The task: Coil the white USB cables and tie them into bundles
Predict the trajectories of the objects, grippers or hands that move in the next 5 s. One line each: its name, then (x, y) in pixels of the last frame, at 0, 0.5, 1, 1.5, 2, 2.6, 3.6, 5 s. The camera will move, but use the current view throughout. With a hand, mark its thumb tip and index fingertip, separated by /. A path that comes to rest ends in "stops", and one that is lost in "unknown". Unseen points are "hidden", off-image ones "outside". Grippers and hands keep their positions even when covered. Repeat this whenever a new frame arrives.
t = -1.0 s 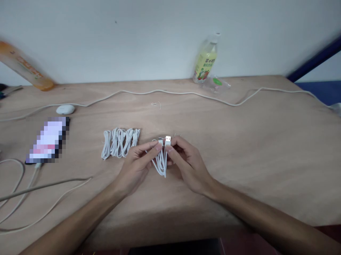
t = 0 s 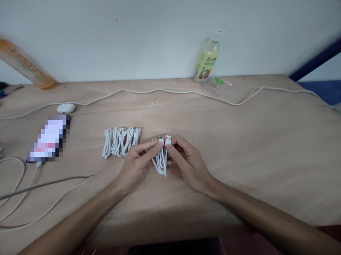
white USB cable: (161, 157) (161, 157) (161, 152) (163, 146) (163, 144) (156, 145) (161, 146) (167, 145)
left hand: (168, 143)/(173, 141) (167, 142)/(172, 142) (162, 139)/(164, 144) (168, 145)/(157, 134) (159, 143)/(170, 128) (172, 152)/(164, 123) (165, 141)/(163, 119) (156, 141)/(170, 123)
right hand: (165, 145)/(167, 154) (165, 145)/(168, 155) (168, 142)/(166, 149) (178, 137)/(176, 143) (178, 145)/(182, 137) (167, 146)/(159, 136) (166, 142)/(159, 152) (182, 133)/(169, 137)

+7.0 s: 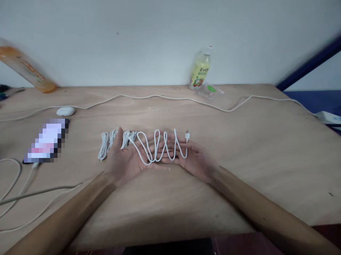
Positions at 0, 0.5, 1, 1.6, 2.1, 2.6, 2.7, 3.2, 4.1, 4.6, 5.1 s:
white USB cable: (160, 147) (160, 144) (162, 148) (161, 155) stops
left hand: (128, 123)/(164, 129) (137, 129)/(144, 116) (146, 136)/(158, 136) (158, 143)/(169, 138) (157, 143)/(169, 137) (160, 145)/(170, 137) (160, 145)/(170, 137) (161, 145)/(169, 136) (160, 145)/(170, 141) stops
right hand: (176, 144)/(160, 134) (175, 143)/(169, 122) (183, 132)/(169, 144) (167, 146)/(163, 163) (168, 145)/(161, 163) (167, 146)/(159, 162) (167, 146)/(159, 162) (165, 146)/(159, 163) stops

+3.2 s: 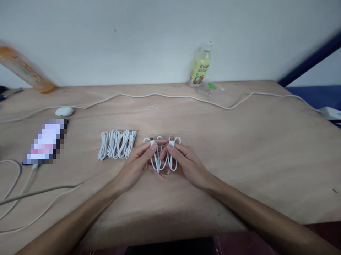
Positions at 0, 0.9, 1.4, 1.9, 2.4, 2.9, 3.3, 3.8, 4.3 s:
left hand: (161, 144)/(170, 135) (160, 144)/(171, 140) (161, 146)/(171, 140) (161, 145)/(171, 141) (151, 137)/(170, 139) (156, 140)/(164, 140) (153, 139)/(169, 140) (163, 148)/(173, 146) (160, 145)/(172, 139)
right hand: (165, 145)/(159, 162) (164, 145)/(160, 162) (163, 146)/(160, 163) (164, 145)/(161, 162) (172, 137)/(157, 155) (167, 143)/(160, 154) (163, 150)/(165, 157) (162, 148)/(162, 157) (165, 145)/(157, 153)

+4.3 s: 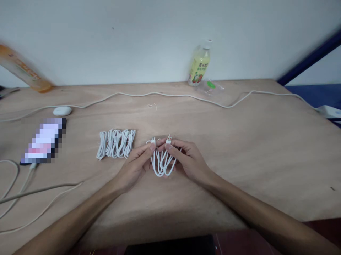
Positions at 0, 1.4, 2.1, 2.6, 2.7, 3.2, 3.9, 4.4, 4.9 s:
left hand: (159, 144)/(171, 138) (159, 145)/(169, 153) (158, 146)/(170, 154) (159, 146)/(170, 151) stops

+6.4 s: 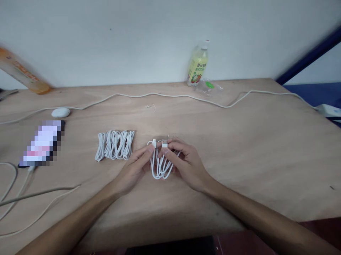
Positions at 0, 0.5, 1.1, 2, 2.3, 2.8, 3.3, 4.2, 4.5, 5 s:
left hand: (157, 147)/(169, 151) (159, 147)/(166, 143) (162, 148)/(167, 143) (163, 149)/(164, 155) (162, 149)/(167, 152) stops
right hand: (160, 149)/(157, 158) (159, 150)/(163, 160) (163, 147)/(153, 152) (161, 149)/(152, 160) stops

